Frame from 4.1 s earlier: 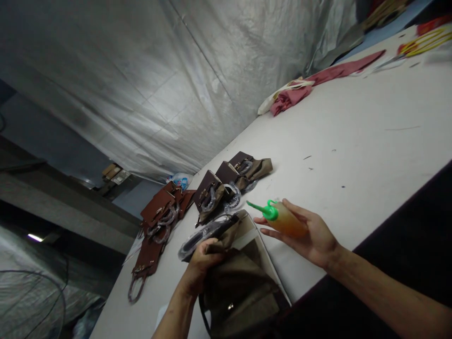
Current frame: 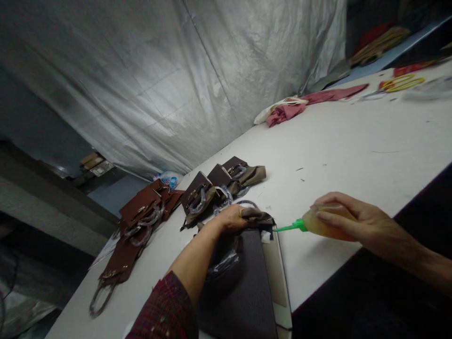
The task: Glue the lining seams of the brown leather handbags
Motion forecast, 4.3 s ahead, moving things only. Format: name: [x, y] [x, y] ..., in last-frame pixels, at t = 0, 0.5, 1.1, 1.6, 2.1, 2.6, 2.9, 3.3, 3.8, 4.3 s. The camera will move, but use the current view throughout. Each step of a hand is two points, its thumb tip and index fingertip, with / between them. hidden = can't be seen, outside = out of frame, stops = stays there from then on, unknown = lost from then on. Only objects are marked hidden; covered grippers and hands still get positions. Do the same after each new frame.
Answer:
dark brown leather handbag with olive lining: [240, 275] [244, 277] [245, 276] [245, 275] [246, 277] [246, 278] [247, 280] stops
glue bottle with green nozzle: [326, 223] [315, 219] [312, 218] [311, 219] [318, 231] [323, 241] [330, 259] [333, 264] [346, 302] [336, 276]
right hand: [316, 213]/[315, 212] [305, 211]/[308, 213] [304, 215]/[305, 216] [302, 215]/[305, 217] [310, 228]/[309, 228] [316, 244]/[314, 241] [323, 259]/[317, 256] [333, 267]/[324, 262] [345, 299]/[326, 289] [340, 288]/[324, 279]

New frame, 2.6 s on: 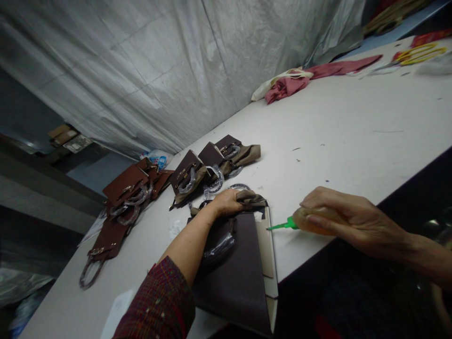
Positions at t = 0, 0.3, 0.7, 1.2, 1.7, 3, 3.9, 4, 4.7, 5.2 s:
dark brown leather handbag with olive lining: [233, 254] [235, 255] [235, 256] [236, 258] [235, 257] hidden [215, 207] stops
glue bottle with green nozzle: [316, 221] [322, 239] [325, 244] [334, 281] [327, 256] [359, 258] [282, 189] stops
right hand: [309, 224]/[306, 221] [314, 239]/[308, 236] [324, 246]/[316, 243] [332, 276]/[316, 269] [328, 266]/[315, 259] [348, 251]/[339, 241] [273, 186]/[277, 185] [272, 185]/[277, 185] [268, 182]/[273, 184] [270, 187]/[275, 188]

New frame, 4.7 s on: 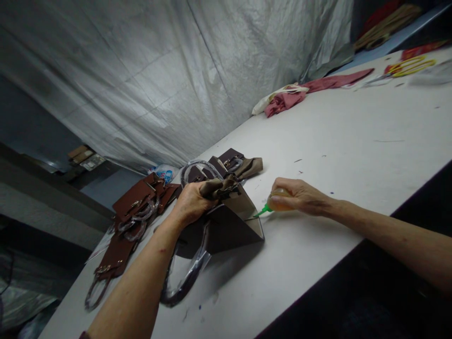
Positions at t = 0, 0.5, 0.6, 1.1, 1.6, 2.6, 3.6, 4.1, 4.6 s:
dark brown leather handbag with olive lining: [220, 220] [219, 222] [219, 222] [219, 230] [221, 260] [225, 274] [227, 278] stops
glue bottle with green nozzle: [280, 202] [282, 203] [283, 206] [286, 213] [288, 214] [294, 227] [303, 234] [303, 240] [308, 253]
left hand: [217, 200]/[223, 192] [217, 205]/[221, 197] [217, 206]/[221, 198] [213, 225]/[212, 222] [216, 267]/[214, 270] [230, 294]/[233, 286] [236, 295]/[235, 281] stops
right hand: [270, 196]/[276, 197] [272, 200]/[278, 201] [273, 202]/[278, 203] [274, 207]/[278, 208] [277, 211]/[281, 212] [282, 224]/[285, 222] [292, 228]/[294, 231] [292, 232]/[292, 231] [295, 245]/[296, 246]

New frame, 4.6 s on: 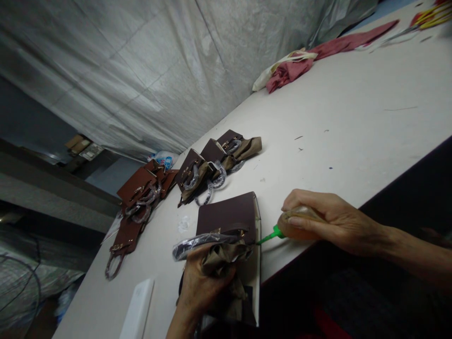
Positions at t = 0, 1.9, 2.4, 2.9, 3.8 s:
dark brown leather handbag with olive lining: [226, 250] [228, 254] [227, 254] [226, 252] [213, 238]
glue bottle with green nozzle: [300, 224] [316, 276] hidden hidden [341, 214]
left hand: [234, 265]/[232, 250] [240, 268]/[235, 265] [242, 268]/[237, 266] [241, 269]/[236, 267] [209, 252]/[217, 239]
right hand: [288, 218]/[289, 220] [306, 275]/[298, 272] unknown

